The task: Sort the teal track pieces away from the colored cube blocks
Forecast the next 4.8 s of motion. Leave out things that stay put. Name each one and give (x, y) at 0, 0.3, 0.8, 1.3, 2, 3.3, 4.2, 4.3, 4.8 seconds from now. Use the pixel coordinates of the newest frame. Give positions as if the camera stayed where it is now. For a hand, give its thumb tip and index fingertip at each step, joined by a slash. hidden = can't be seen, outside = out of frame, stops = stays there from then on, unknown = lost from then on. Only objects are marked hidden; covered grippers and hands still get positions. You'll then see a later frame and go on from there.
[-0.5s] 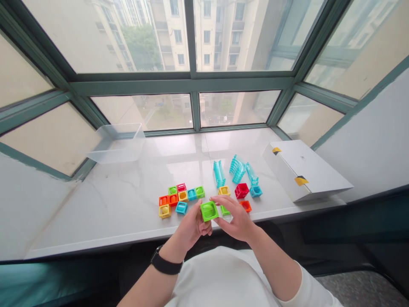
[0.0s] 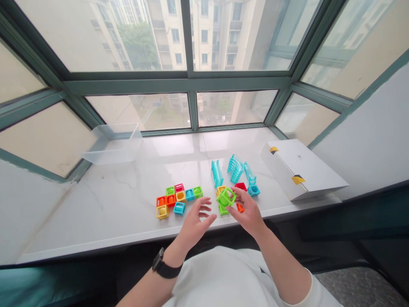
green cube block: (226, 198) (226, 205) (239, 201) (225, 205) stops
left hand: (216, 214)/(211, 200) (223, 214)/(224, 200) (221, 216)/(219, 202) stops
right hand: (228, 206)/(231, 189) (224, 213)/(225, 192) (239, 209)/(238, 197) (228, 211)/(225, 201) (228, 212)/(223, 201) (222, 186)/(220, 187) (222, 186)/(219, 185) (222, 185)/(220, 183) (233, 191)/(228, 190)

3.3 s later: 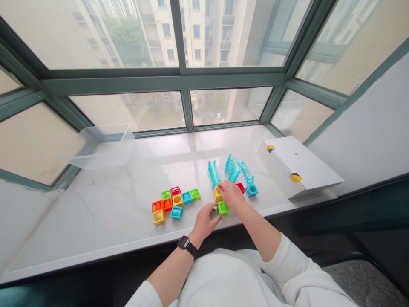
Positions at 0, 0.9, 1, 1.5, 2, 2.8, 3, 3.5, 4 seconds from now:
left hand: (220, 216)/(219, 205) (221, 217)/(220, 204) (221, 217)/(220, 204) (221, 217)/(220, 205) (220, 217)/(220, 205) (221, 218)/(219, 203) (210, 214)/(208, 204) (178, 197)/(173, 188) (182, 199)/(178, 191)
right hand: (219, 188)/(218, 189) (220, 187)/(217, 186) (220, 187)/(218, 185) (231, 193)/(227, 192) (227, 193)/(221, 192) (225, 192)/(219, 192) (221, 194)/(214, 192) (185, 222)/(178, 214) (189, 216)/(186, 214)

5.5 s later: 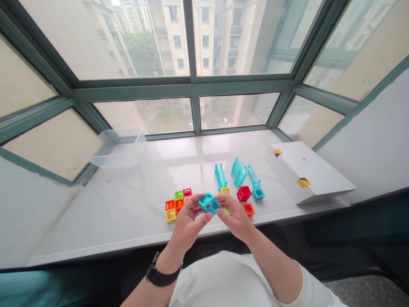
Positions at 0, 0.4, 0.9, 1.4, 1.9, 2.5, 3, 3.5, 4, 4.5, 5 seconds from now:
blue cube block: (209, 204) (214, 208) (216, 206) (221, 202) (274, 193) (267, 191) (262, 189) (262, 190) stops
left hand: (211, 213)/(205, 196) (215, 218)/(210, 201) (216, 216)/(212, 203) (218, 204)/(213, 196) (211, 204)/(210, 200) (213, 208)/(213, 214) stops
right hand: (216, 211)/(214, 201) (216, 207)/(211, 201) (219, 204)/(216, 206) (217, 212)/(221, 189) (264, 198)/(274, 185) (262, 196)/(267, 186) (258, 195)/(261, 185) (257, 197)/(261, 186) (256, 197)/(261, 186) (257, 199)/(266, 185) (276, 197)/(286, 185)

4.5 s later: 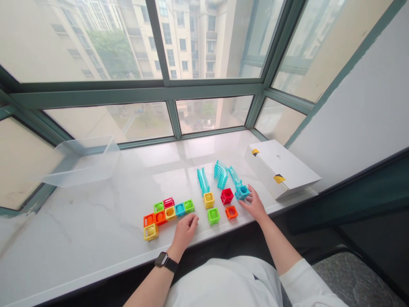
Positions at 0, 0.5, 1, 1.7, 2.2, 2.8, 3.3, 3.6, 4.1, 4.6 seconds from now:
green cube block: (189, 206) (189, 206) (189, 206) (188, 211) (187, 214) (190, 201) (193, 210) (192, 215) (190, 218) (195, 216)
left hand: (198, 218)/(198, 223) (195, 219)/(198, 222) (166, 211)/(168, 208) (175, 211)/(171, 200) (175, 213)/(173, 201) (177, 210)/(175, 199) (196, 224)/(195, 212) (188, 222)/(194, 215) (183, 220)/(194, 215) (189, 220)/(193, 214)
right hand: (240, 200)/(248, 185) (256, 197)/(264, 184) (204, 201)/(199, 196) (189, 213)/(186, 210) (190, 210)/(186, 208) (195, 208)/(191, 194) (199, 219)/(194, 207) (199, 221)/(197, 205) (198, 223)/(197, 208) (204, 219)/(200, 204)

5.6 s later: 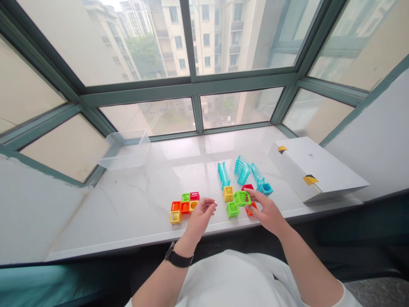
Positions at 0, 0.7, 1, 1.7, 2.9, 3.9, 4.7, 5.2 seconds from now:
green cube block: (242, 199) (235, 206) stops
blue cube block: (202, 205) (202, 205) (202, 205) (202, 205) (202, 205) (203, 206) (220, 190) (215, 196)
left hand: (216, 204)/(215, 204) (233, 218)/(231, 200) (231, 215)/(230, 200) (231, 215)/(232, 199) (222, 211)/(222, 199) (193, 198)/(190, 192) (196, 197)/(193, 190) (215, 204)/(218, 195)
right hand: (248, 205)/(244, 190) (243, 210)/(236, 197) (242, 210)/(236, 196) (241, 211)/(234, 195) (243, 211)/(240, 194) (205, 213)/(206, 204) (219, 201)/(219, 195) (216, 206)/(219, 195)

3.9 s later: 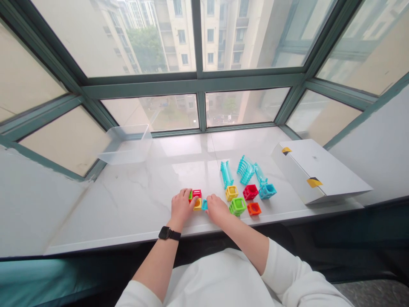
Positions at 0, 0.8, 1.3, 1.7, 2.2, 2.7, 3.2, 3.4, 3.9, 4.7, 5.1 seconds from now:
blue cube block: (205, 205) (226, 190) (221, 195) (223, 195) (225, 201) (226, 201) (240, 201) (250, 197) (281, 196) (271, 185) (272, 185)
left hand: (195, 196)/(192, 190) (198, 195)/(196, 188) (221, 203)/(224, 194) (216, 199)/(220, 196) (218, 195)/(224, 196) (218, 194)/(221, 193) (237, 202)/(233, 192) (245, 202)/(242, 192) (247, 201)/(245, 204) (210, 196)/(204, 205) (207, 197)/(201, 207)
right hand: (207, 211)/(208, 203) (224, 200)/(224, 195) (222, 205)/(226, 195) (229, 204)/(230, 186) (234, 205)/(230, 191) (236, 207)/(230, 195) (239, 207)/(240, 189) (245, 205)/(252, 185) (275, 203)/(283, 186) (268, 190)/(274, 178) (267, 190)/(273, 179)

